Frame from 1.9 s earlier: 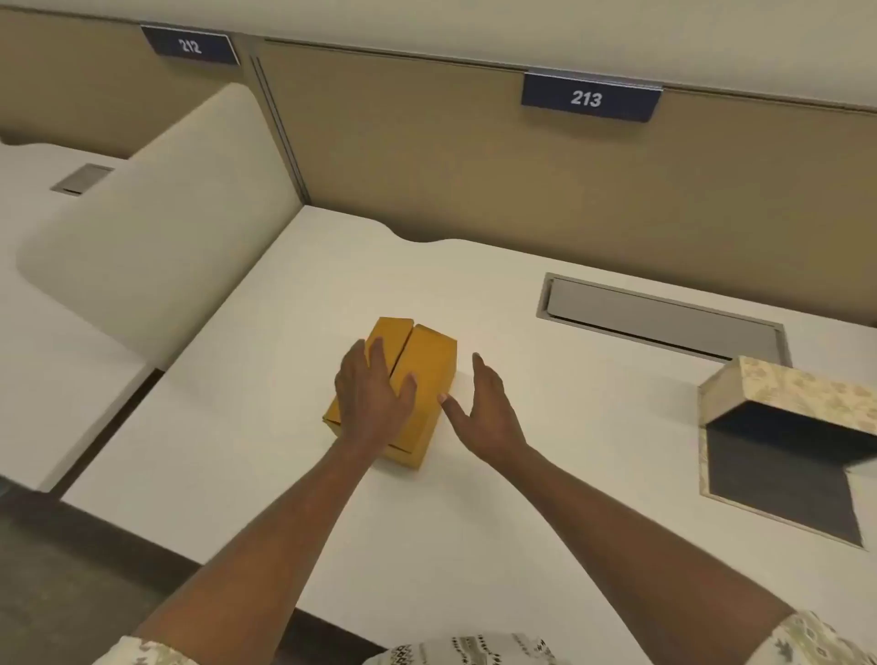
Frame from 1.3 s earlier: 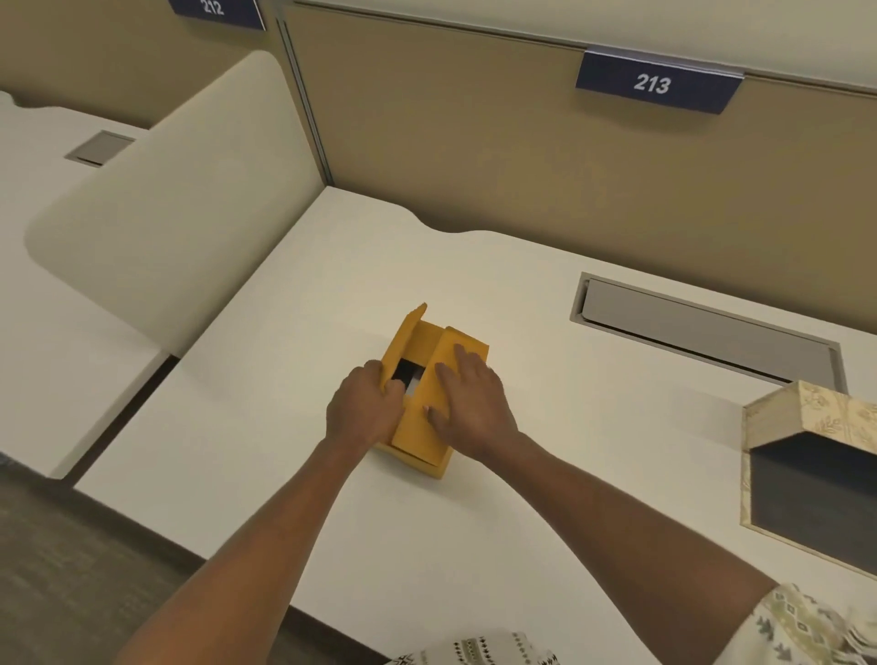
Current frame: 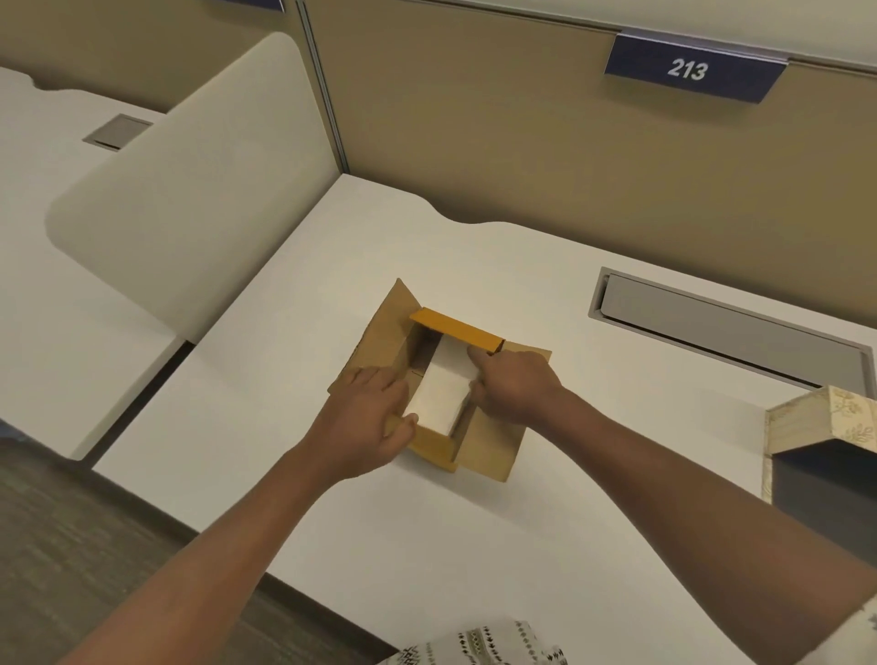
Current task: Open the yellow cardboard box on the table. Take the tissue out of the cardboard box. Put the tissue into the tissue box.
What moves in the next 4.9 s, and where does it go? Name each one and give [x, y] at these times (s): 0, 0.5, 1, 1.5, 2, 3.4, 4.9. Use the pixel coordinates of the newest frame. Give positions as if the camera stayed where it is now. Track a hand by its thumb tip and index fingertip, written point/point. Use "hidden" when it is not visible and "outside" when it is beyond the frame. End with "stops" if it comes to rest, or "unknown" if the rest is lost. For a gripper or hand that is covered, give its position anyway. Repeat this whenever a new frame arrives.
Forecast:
yellow cardboard box: [438, 388] [436, 392] [438, 393] [440, 393] [439, 391] [412, 381] [412, 381]
stack of white tissues: [443, 385] [443, 385] [443, 385] [447, 383] [451, 382] [638, 439] [832, 608]
left hand: [408, 415]/[395, 414] [380, 474]/[388, 448] [410, 444]/[410, 407] [453, 412]/[421, 407] [459, 409]/[426, 412] [568, 400]/[550, 397] [642, 576]/[647, 512]
right hand: [474, 376]/[476, 357] [479, 359]/[489, 307] [465, 380]/[470, 329] [441, 461]/[457, 385] [439, 461]/[455, 376] [681, 332]/[591, 337] [785, 636]/[796, 574]

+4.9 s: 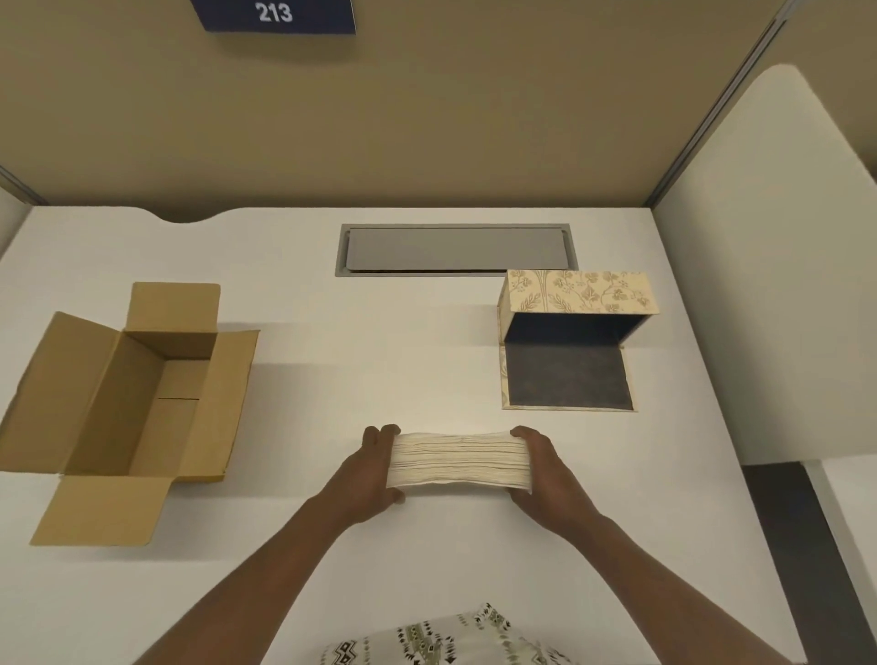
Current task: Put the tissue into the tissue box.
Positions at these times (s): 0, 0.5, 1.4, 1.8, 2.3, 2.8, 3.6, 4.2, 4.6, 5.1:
stack of white tissues: [459, 459] [460, 455] [466, 441] [471, 447] [537, 390] [564, 365] [569, 361] [572, 357] [567, 372] [571, 369]
floral tissue box: [571, 332] [571, 332] [571, 332] [571, 332] [571, 332] [571, 332] [571, 332] [568, 321] [573, 341] [574, 358]
left hand: [399, 492]/[396, 436] [397, 474]/[395, 443] [414, 437]/[412, 427] [416, 467]/[414, 437] [486, 376]/[472, 390] [519, 351]/[505, 358] [526, 353]/[514, 355] [542, 298]/[511, 255] [523, 321]/[524, 294] [525, 352]/[528, 341]
right hand: [512, 486]/[514, 433] [511, 477]/[514, 435] [518, 439]/[527, 419] [526, 474]/[528, 437] [591, 380]/[589, 387] [621, 358]/[618, 356] [626, 353]/[627, 351] [544, 397]/[557, 354] [537, 408]/[555, 362] [586, 400]/[600, 370]

